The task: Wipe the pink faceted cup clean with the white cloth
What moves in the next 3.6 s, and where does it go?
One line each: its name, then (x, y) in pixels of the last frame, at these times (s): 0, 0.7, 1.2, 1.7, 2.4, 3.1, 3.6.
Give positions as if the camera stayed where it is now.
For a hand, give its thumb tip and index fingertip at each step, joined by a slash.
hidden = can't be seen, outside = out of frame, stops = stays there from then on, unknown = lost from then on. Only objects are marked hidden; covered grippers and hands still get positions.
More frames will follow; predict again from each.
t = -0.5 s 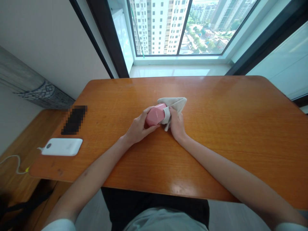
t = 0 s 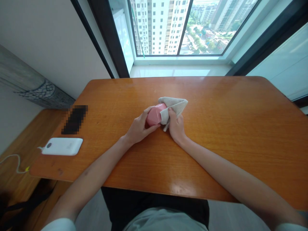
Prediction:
white cloth: (172, 108) (164, 112) (169, 110) (171, 109) (162, 114) (172, 108) (172, 108)
right hand: (170, 109)/(161, 110) (162, 118)/(157, 106) (167, 112)/(161, 106) (168, 110)/(161, 109) (160, 122)/(156, 107) (169, 110)/(162, 104) (170, 107)/(162, 111)

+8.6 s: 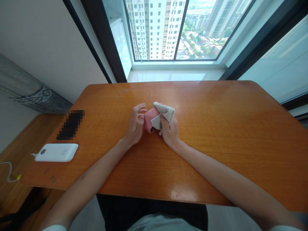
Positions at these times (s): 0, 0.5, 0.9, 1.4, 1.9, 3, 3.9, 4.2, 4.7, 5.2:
white cloth: (164, 114) (152, 120) (154, 120) (151, 124) (151, 123) (165, 115) (165, 114) (156, 119) (154, 121) (164, 115)
left hand: (142, 115)/(146, 108) (145, 118)/(151, 113) (145, 118)/(152, 114) (145, 119)/(151, 116) (145, 119)/(151, 117) (147, 119)/(151, 114) (146, 119)/(150, 114) (146, 119)/(150, 116) (146, 120)/(150, 118) (148, 125)/(152, 114)
right hand: (162, 115)/(158, 106) (152, 129)/(147, 114) (155, 127)/(150, 112) (151, 133)/(146, 116) (150, 133)/(145, 117) (161, 118)/(155, 112) (162, 115)/(155, 112) (155, 124)/(150, 113) (153, 129)/(148, 117) (162, 117)/(157, 111)

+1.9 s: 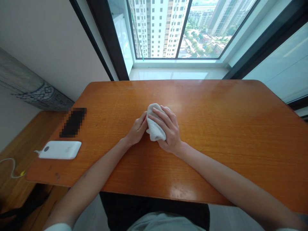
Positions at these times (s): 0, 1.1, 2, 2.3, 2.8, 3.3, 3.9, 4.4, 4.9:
white cloth: (156, 122) (170, 113) (170, 113) (161, 118) (159, 119) (169, 114) (171, 112) stops
left hand: (150, 117)/(155, 115) (151, 118)/(155, 113) (151, 118)/(155, 112) (150, 118)/(154, 115) (150, 119)/(154, 116) (152, 124)/(156, 112) (152, 121)/(156, 114) stops
right hand: (156, 132)/(150, 115) (166, 116)/(160, 110) (167, 114)/(160, 110) (161, 123)/(155, 112) (158, 127)/(153, 116) (167, 116)/(162, 109) (168, 112)/(161, 115) (167, 114)/(160, 113) (169, 112)/(162, 115)

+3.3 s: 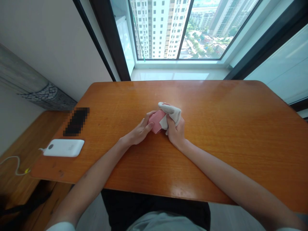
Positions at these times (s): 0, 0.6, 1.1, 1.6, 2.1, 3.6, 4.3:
white cloth: (170, 114) (171, 112) (171, 112) (171, 111) (173, 111) (160, 119) (172, 112)
right hand: (168, 115)/(163, 109) (168, 112)/(162, 115) (168, 113)/(161, 113) (170, 111)/(163, 115) (170, 112)/(163, 114) (160, 127)/(154, 115) (169, 112)/(163, 115)

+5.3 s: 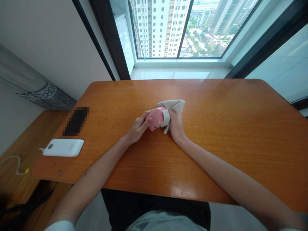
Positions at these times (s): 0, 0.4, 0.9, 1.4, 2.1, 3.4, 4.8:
white cloth: (172, 110) (166, 114) (165, 114) (169, 112) (191, 107) (165, 113) (154, 122)
right hand: (170, 109)/(162, 113) (165, 117)/(159, 111) (164, 117)/(158, 110) (167, 113)/(160, 109) (190, 105)/(186, 102) (163, 121)/(158, 106) (154, 129)/(147, 115)

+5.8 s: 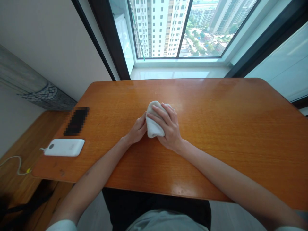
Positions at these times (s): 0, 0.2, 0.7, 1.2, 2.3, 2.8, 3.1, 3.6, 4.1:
white cloth: (155, 119) (170, 110) (172, 111) (168, 111) (164, 114) (162, 116) (168, 112) (163, 115) (166, 112)
right hand: (154, 129)/(148, 115) (167, 111)/(162, 104) (169, 113)/(164, 103) (166, 113)/(160, 106) (161, 124)/(154, 111) (162, 121)/(156, 110) (166, 116)/(159, 109) (164, 120)/(157, 109) (165, 116)/(159, 107)

